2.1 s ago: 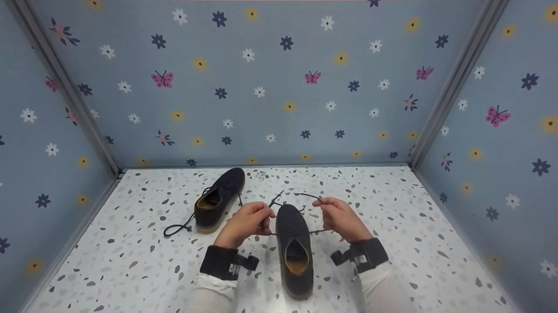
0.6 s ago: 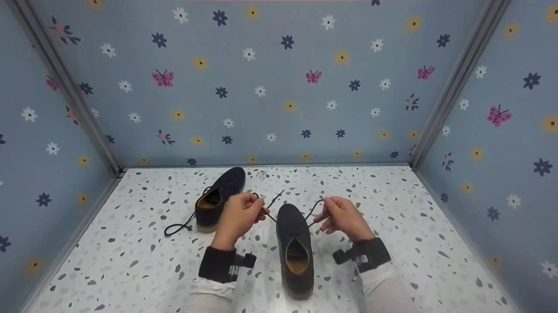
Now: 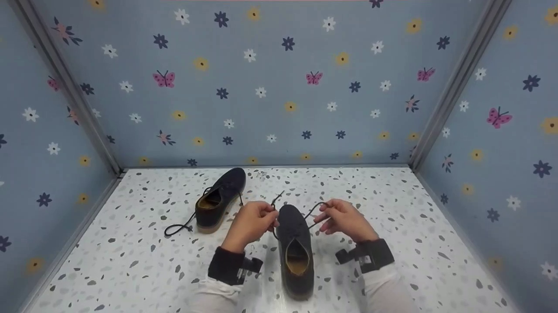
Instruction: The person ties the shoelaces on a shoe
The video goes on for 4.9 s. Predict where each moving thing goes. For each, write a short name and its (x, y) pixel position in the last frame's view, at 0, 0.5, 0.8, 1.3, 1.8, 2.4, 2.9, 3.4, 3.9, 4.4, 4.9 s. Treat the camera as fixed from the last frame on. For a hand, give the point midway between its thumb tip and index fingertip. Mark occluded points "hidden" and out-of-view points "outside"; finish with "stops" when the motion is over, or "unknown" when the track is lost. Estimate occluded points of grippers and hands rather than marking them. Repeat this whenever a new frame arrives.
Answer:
dark shoelace: (296, 232) (296, 233) (296, 233) (296, 233) (292, 230) (286, 232) (287, 232) (280, 237) (278, 238) (280, 233) (284, 230)
left hand: (271, 211) (280, 222) (278, 224) (276, 224) (272, 224) (270, 222) stops
right hand: (316, 207) (313, 206) (309, 202) (298, 196) (286, 208) (295, 200) (294, 217) (279, 236) (277, 245) (284, 237) (291, 229)

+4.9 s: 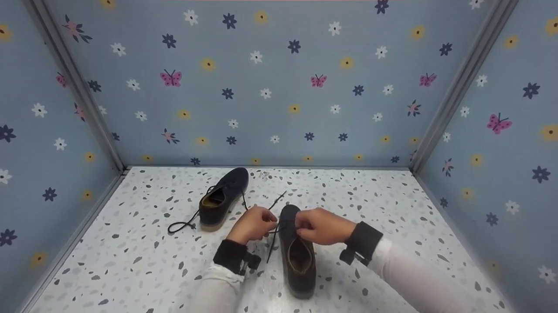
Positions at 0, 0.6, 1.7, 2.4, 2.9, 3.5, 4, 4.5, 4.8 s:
dark shoelace: (287, 230) (288, 229) (291, 227) (291, 227) (292, 226) (300, 225) (305, 227) (294, 229) (295, 227)
left hand: (270, 220) (271, 224) (270, 215) (267, 213) (273, 216) (291, 228) (298, 235) (279, 214) (285, 210)
right hand: (294, 229) (295, 226) (298, 222) (300, 217) (300, 214) stops

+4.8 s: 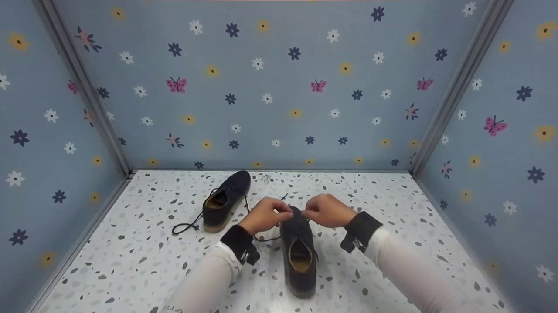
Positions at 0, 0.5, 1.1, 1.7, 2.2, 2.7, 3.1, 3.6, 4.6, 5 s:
left hand: (286, 211) (291, 214) (286, 214) (282, 215) (282, 212) (281, 215) (279, 216) (277, 217) stops
right hand: (300, 212) (299, 213) (302, 209) (295, 235) (301, 229) (300, 230) (294, 233) (296, 234) (292, 225) (293, 228)

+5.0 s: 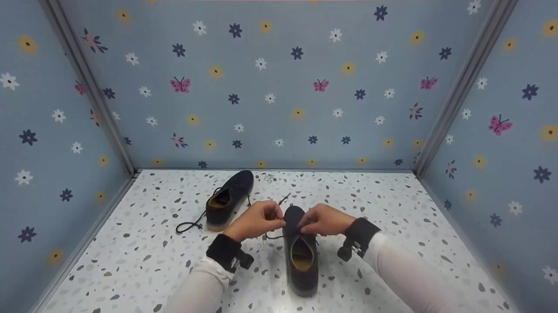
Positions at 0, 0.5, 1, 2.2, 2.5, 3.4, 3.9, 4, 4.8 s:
left hand: (276, 219) (275, 220) (275, 221) (276, 241) (277, 243) (279, 218) (286, 223) (287, 224) (291, 227)

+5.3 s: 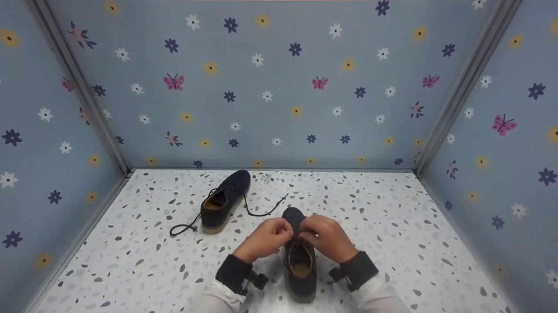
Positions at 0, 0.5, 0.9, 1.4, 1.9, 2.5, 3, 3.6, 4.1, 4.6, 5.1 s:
left hand: (286, 232) (283, 231) (283, 230) (283, 231) (283, 229) (280, 228) (282, 225) (280, 228) (277, 225) stops
right hand: (294, 230) (294, 230) (300, 231) (294, 252) (290, 254) (299, 250) (307, 225) (310, 224) (315, 218) (318, 222) (321, 223)

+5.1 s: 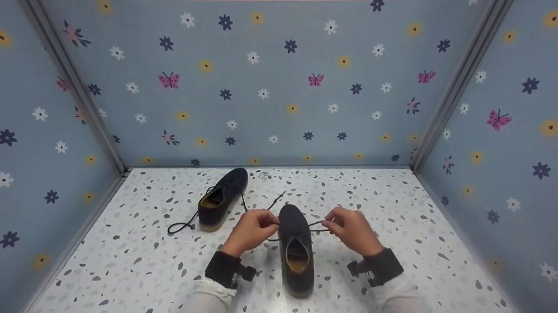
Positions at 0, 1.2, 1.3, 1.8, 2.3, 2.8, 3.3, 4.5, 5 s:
left hand: (272, 222) (266, 221) (267, 220) (272, 220) (270, 222) (265, 226) (260, 231) (261, 233) (256, 219)
right hand: (318, 220) (324, 220) (323, 218) (323, 218) (324, 213) (327, 214) (331, 215) (329, 220) (324, 216)

